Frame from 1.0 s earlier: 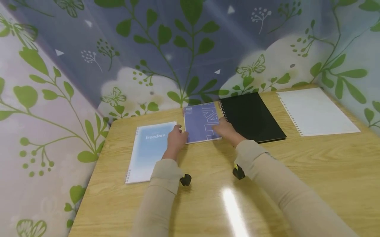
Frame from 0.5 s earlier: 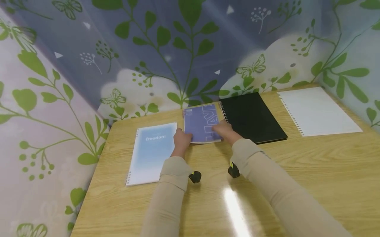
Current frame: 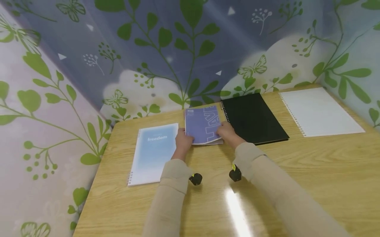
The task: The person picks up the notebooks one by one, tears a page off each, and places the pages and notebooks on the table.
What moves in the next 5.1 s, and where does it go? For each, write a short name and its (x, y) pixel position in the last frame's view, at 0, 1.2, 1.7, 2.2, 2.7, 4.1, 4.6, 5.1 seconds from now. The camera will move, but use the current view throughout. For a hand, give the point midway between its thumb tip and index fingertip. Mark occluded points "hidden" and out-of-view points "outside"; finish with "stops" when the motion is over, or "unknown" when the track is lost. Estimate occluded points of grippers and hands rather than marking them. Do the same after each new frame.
purple spiral notebook: (204, 125) (204, 144) (207, 153) (207, 154) (204, 153) (193, 154) (187, 156) (188, 158)
left hand: (189, 132) (190, 155) (192, 162) (195, 163) (193, 146) (163, 142) (153, 149) (153, 156)
right hand: (218, 129) (220, 145) (222, 156) (224, 158) (215, 145) (212, 144) stops

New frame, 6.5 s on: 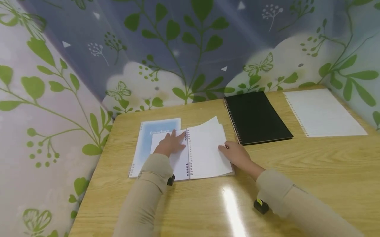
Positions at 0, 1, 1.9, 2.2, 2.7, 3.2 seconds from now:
white lined notebook page: (209, 148) (209, 148) (209, 151) (210, 151) (214, 154) (213, 151)
right hand: (222, 148) (225, 158) (225, 162) (227, 164) (230, 162) (229, 157)

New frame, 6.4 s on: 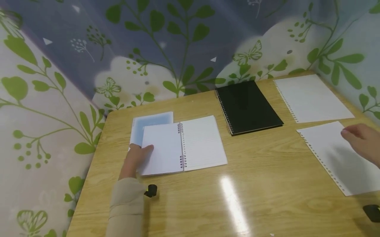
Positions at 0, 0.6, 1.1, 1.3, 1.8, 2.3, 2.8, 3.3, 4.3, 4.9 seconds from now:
purple spiral notebook: (182, 146) (181, 146) (183, 145) (185, 145) (194, 147) (198, 152) (199, 147) (199, 142) stops
left hand: (145, 145) (145, 138) (153, 128) (158, 125) (174, 120) (183, 120) (187, 123) (191, 133) (192, 143) (189, 141)

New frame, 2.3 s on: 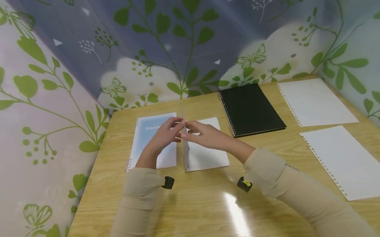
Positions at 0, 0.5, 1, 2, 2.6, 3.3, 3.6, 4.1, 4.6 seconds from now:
purple spiral notebook: (200, 150) (201, 145) (201, 141) (204, 142) (204, 140) (212, 137) stops
left hand: (185, 120) (190, 123) (193, 134) (194, 144) (192, 142) (225, 119) (230, 118) (231, 117) (234, 123)
right hand: (184, 127) (194, 123) (207, 126) (214, 146) (213, 140) (277, 108) (274, 109) (273, 113) (275, 114)

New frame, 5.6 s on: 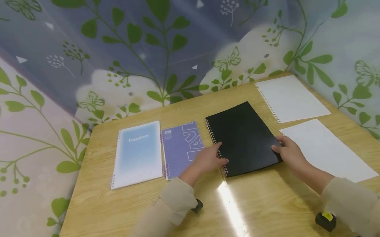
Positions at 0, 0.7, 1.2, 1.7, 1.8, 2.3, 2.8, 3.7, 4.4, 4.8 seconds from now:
black spiral notebook: (243, 140) (246, 145) (246, 145) (247, 143) (246, 142) (237, 148) (228, 150) (218, 150) stops
left hand: (223, 149) (228, 156) (228, 156) (216, 141) (212, 138) (205, 122) (197, 115) (174, 140) (171, 151) (184, 138)
right hand: (268, 140) (269, 150) (269, 152) (267, 135) (265, 130) (236, 129) (215, 145) (245, 135) (253, 132) (252, 132)

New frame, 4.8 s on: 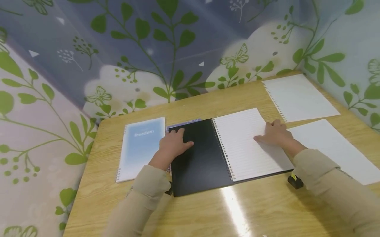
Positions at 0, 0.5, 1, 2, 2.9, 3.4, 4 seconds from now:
right hand: (258, 131) (256, 127) (258, 123) (259, 120) (258, 129) stops

